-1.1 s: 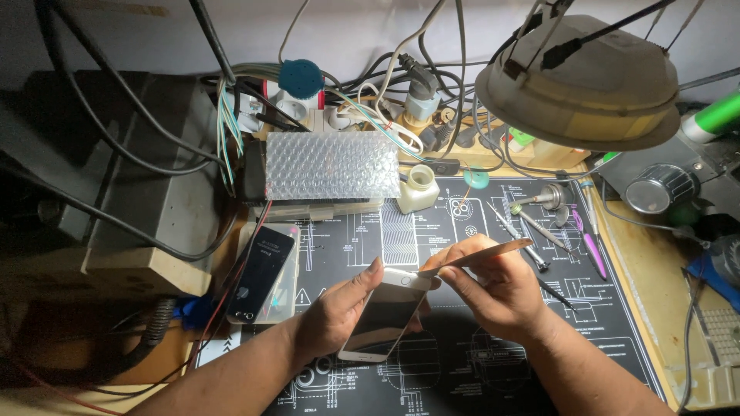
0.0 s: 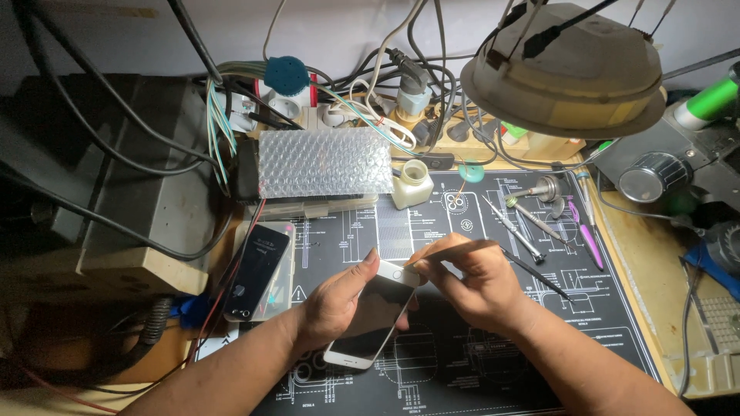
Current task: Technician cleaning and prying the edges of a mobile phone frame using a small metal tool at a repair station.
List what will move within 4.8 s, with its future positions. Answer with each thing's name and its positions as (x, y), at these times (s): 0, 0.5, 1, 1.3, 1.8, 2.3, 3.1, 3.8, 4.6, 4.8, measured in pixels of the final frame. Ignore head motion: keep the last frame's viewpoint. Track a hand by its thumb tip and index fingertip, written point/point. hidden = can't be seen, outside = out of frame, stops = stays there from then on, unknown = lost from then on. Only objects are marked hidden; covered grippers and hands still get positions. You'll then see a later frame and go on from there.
white smartphone: (372, 314) (372, 319) (367, 322) (366, 323) (364, 309) (377, 299) (379, 304) (381, 305) (382, 309) (377, 318)
thin flat metal pry tool: (451, 251) (450, 247) (444, 241) (441, 241) (467, 266) (456, 344) (462, 346) (457, 351) (459, 327) (463, 308)
left hand: (375, 251)/(416, 305) (378, 252)/(418, 312) (378, 260)/(422, 301) (380, 263)/(409, 327) (370, 297)/(389, 267) (358, 283)/(411, 311) (367, 293)/(408, 320) (367, 294)/(394, 327) (382, 279)/(422, 302) (386, 276)/(411, 309)
right hand: (423, 266)/(417, 261) (422, 266)/(417, 265) (422, 265)/(419, 274) (419, 267)/(416, 280) (433, 285)/(425, 270) (424, 307)/(423, 299) (425, 321)/(433, 316) (421, 314)/(452, 328) (418, 297)/(418, 296) (418, 291)/(420, 296)

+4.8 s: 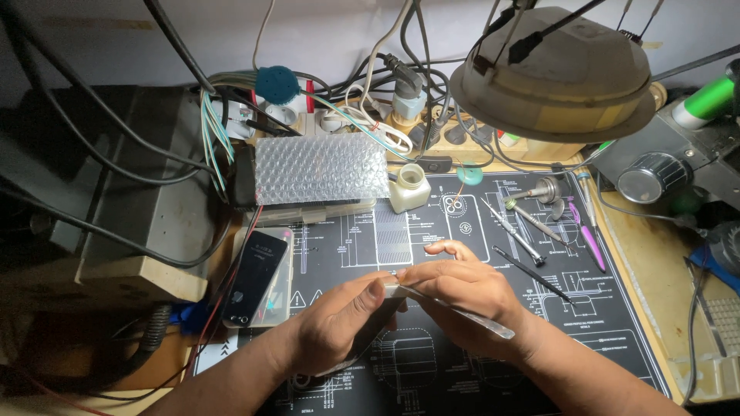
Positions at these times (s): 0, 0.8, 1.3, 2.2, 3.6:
white smartphone: (372, 321) (367, 338) (363, 345) (357, 331) (360, 335)
thin flat metal pry tool: (459, 311) (459, 278) (452, 278) (457, 274) (441, 255)
left hand: (380, 280)/(408, 312) (384, 284)/(397, 349) (389, 300)/(396, 357) (374, 312)/(399, 320) (385, 261)/(380, 305)
right hand: (414, 295)/(415, 299) (417, 301)/(423, 306) (417, 315)/(424, 321) (413, 302)/(417, 304) (404, 288)/(415, 296)

